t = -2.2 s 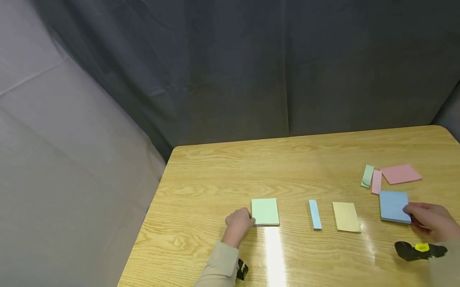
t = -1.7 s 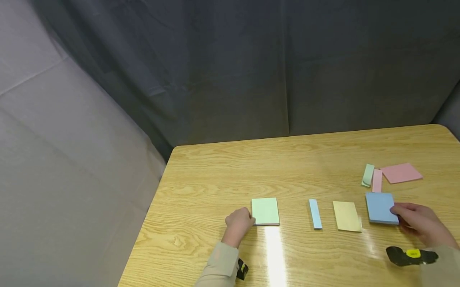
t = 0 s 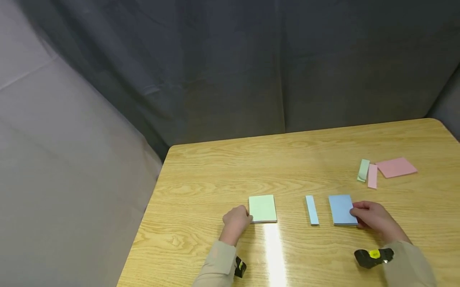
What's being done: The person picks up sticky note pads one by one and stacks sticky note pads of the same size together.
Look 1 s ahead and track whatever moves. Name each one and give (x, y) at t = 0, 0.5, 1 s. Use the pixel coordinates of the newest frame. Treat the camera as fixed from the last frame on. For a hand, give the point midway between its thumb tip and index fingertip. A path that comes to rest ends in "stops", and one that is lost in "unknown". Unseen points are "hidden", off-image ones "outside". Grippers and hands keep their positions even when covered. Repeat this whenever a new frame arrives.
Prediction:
right hand: (355, 206) (355, 207) (369, 195)

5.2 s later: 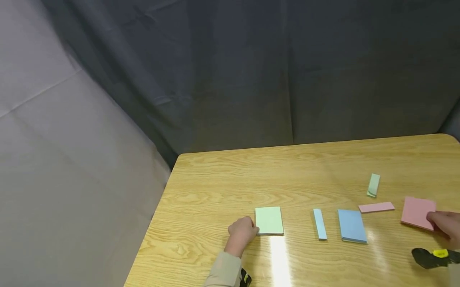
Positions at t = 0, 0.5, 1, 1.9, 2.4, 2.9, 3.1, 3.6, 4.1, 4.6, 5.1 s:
pink square sticky note pad: hidden hidden (395, 219) hidden hidden (352, 222) stops

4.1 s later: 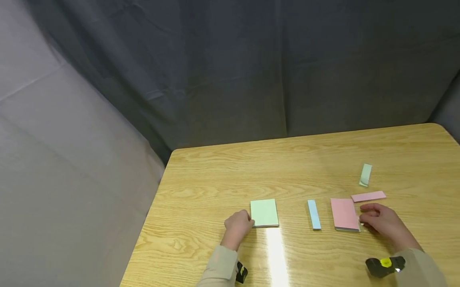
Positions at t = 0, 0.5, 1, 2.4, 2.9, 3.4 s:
right hand: (365, 209) (377, 200) (369, 195) unknown

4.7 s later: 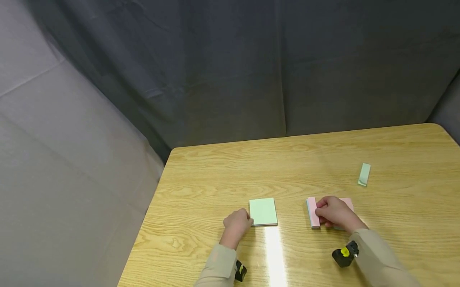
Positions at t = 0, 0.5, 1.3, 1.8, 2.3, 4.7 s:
right hand: (321, 210) (320, 209) (329, 201) (351, 187) (365, 178) unknown

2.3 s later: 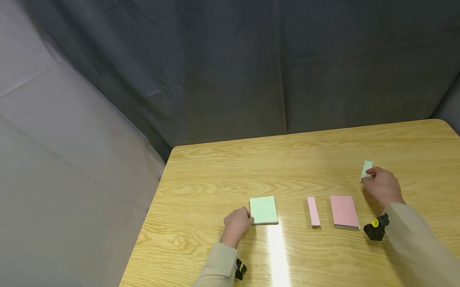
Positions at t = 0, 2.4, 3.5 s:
narrow green sticky note pad: (367, 171) hidden (343, 189)

